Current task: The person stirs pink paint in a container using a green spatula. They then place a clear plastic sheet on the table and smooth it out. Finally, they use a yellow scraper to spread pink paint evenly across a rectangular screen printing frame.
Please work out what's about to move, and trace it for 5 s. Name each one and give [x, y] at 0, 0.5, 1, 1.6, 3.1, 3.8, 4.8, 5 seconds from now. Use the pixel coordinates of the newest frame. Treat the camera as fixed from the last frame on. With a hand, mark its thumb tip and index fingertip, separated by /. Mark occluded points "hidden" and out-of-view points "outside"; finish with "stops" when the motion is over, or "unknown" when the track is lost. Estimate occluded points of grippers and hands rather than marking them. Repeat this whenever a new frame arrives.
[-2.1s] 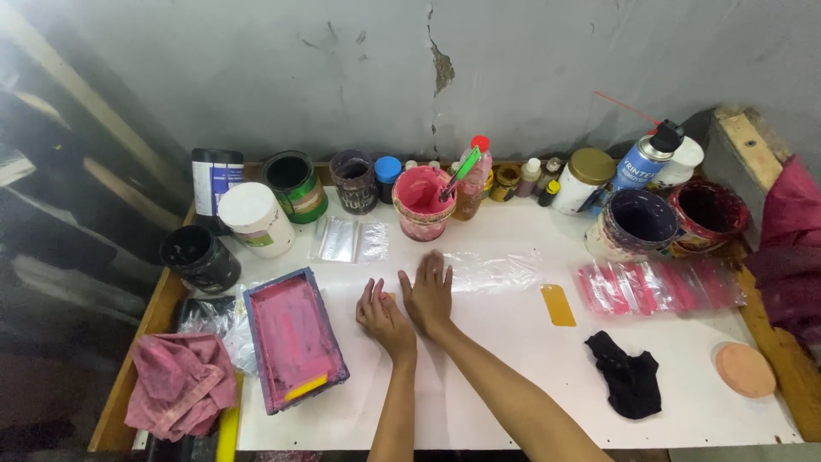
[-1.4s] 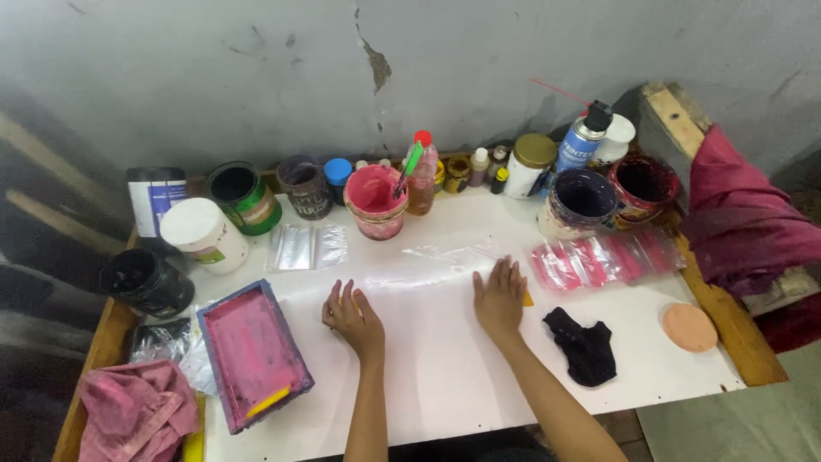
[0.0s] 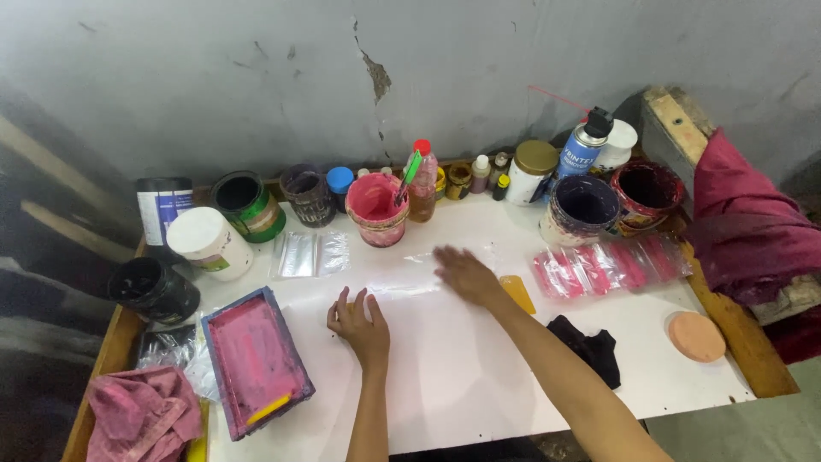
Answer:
left hand: [368, 298]/[365, 293] [358, 301]/[357, 293] [338, 313]/[340, 299] [338, 311]/[341, 300] [407, 297]/[385, 288] [449, 354]/[415, 333] [223, 438]/[210, 422] [223, 433]/[225, 409]
right hand: [433, 270]/[432, 254] [409, 271]/[414, 247] [377, 297]/[377, 275] [415, 272]/[416, 247] [480, 289]/[491, 272] [462, 350]/[483, 320] [336, 363]/[333, 345] [320, 379]/[316, 351]

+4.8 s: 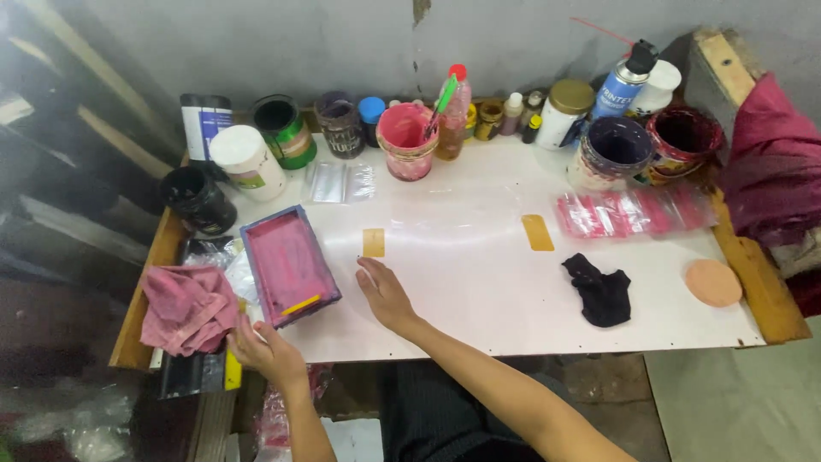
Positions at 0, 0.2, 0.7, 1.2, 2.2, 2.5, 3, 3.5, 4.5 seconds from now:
blue screen printing frame with pink mesh: [290, 264] [290, 265] [307, 253] [480, 221] [521, 202] stops
green-handled spatula: [440, 107] [440, 107] [440, 107] [440, 107] [440, 107] [440, 107] [440, 107] [432, 117] [541, 160]
left hand: [258, 326]/[245, 315] [258, 322]/[258, 307] [284, 318]/[277, 303] [463, 266]/[444, 245] [514, 247]/[492, 226] [513, 250]/[489, 226] [485, 238]/[480, 223] stops
right hand: [360, 273]/[356, 261] [344, 284]/[341, 265] [357, 291]/[350, 259] [520, 273]/[519, 248] [558, 233]/[554, 226] [570, 237]/[567, 228] [456, 101]/[477, 75] [430, 93]/[433, 109] [608, 170]/[594, 170]

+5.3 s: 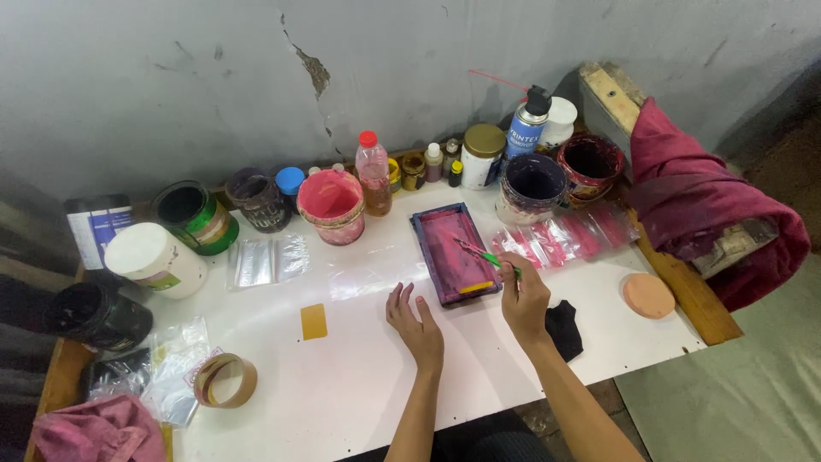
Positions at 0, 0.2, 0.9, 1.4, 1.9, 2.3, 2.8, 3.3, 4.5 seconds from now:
green-handled spatula: [481, 253] [478, 253] [476, 254] [478, 256] [484, 251] [476, 236] [359, 202] [343, 212] [343, 212]
yellow scraper: [476, 286] [476, 286] [476, 286] [476, 286] [476, 286] [476, 286] [476, 286] [476, 286] [452, 239]
left hand: [418, 298]/[411, 285] [419, 298]/[412, 285] [417, 298]/[411, 285] [415, 301]/[410, 286] [414, 300]/[410, 285] [413, 300]/[410, 286] [415, 300]/[412, 286] [439, 298]/[422, 279] [473, 293]/[433, 267]
right hand: [506, 264]/[501, 260] [501, 265]/[498, 260] [498, 264]/[494, 259] [499, 269]/[497, 259] [510, 265]/[507, 257] [518, 246]/[509, 240] [373, 187]/[378, 196] [466, 274]/[461, 254] [460, 242]/[448, 241]

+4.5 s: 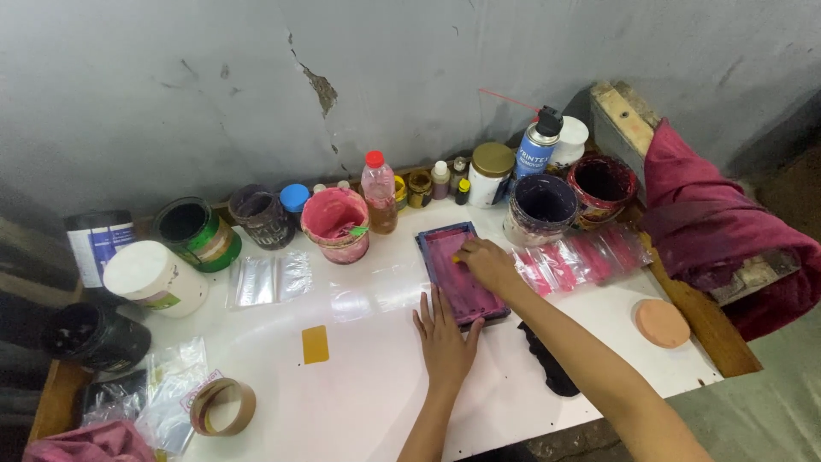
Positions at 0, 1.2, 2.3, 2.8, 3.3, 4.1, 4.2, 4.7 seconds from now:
yellow scraper: [459, 258] [463, 275] [449, 244] [455, 267] [469, 300] [457, 248] [461, 254] [473, 292]
right hand: [467, 261]/[455, 260] [474, 280]/[458, 276] [448, 246]/[439, 248] [464, 267]/[452, 269] [481, 313]/[467, 299] [454, 253]/[454, 250] [457, 257]/[458, 257] [482, 297]/[470, 293]

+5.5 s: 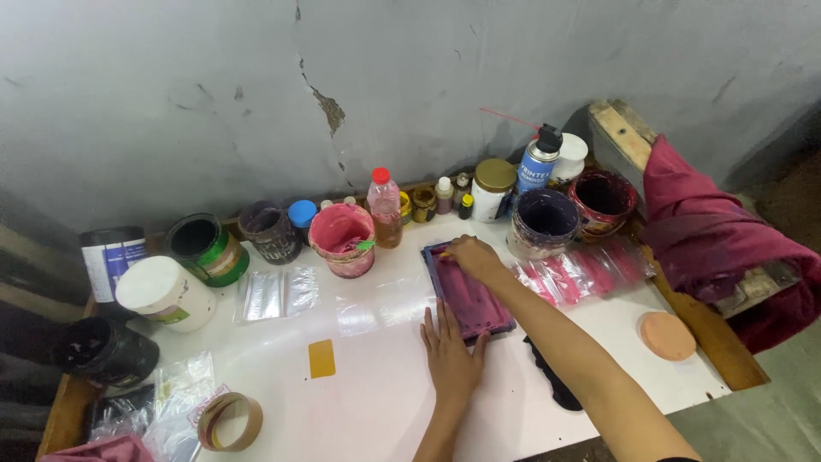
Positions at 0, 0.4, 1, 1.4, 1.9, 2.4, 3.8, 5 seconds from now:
yellow scraper: [448, 257] [452, 272] [469, 311] [479, 301] [469, 299] [470, 260] hidden [475, 313]
left hand: [485, 331]/[445, 303] [484, 332]/[444, 303] [482, 333]/[445, 302] [485, 332]/[446, 302] [449, 306]/[440, 282] stops
right hand: [448, 258]/[451, 260] [462, 274]/[449, 273] [484, 323]/[466, 311] [487, 310]/[471, 304] [470, 306]/[473, 309] [468, 264]/[479, 269] [452, 259]/[460, 265] [479, 319]/[478, 315]

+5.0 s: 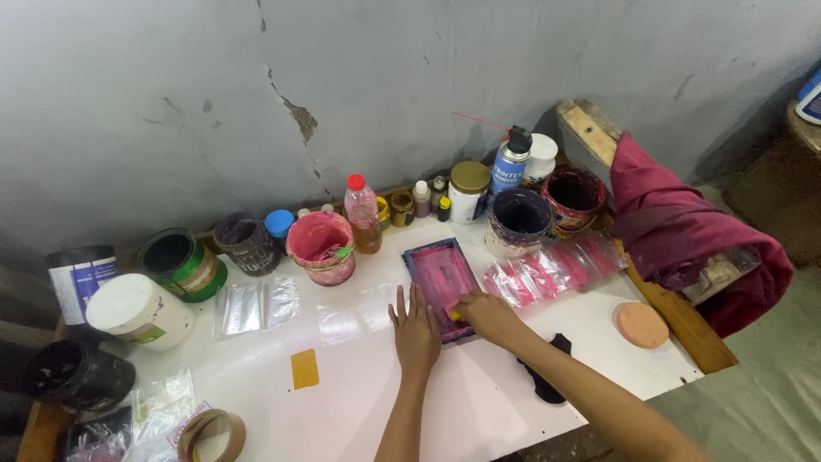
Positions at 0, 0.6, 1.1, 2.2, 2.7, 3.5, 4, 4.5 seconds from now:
yellow scraper: [458, 313] [435, 255] [448, 281] hidden hidden [435, 264] [445, 298] [449, 278]
right hand: [462, 320]/[461, 315] [439, 257]/[440, 261] [451, 283]/[450, 286] [450, 282]/[455, 285] [459, 286]/[462, 290] [440, 264]/[442, 264] [451, 298]/[448, 301] [455, 284]/[451, 290]

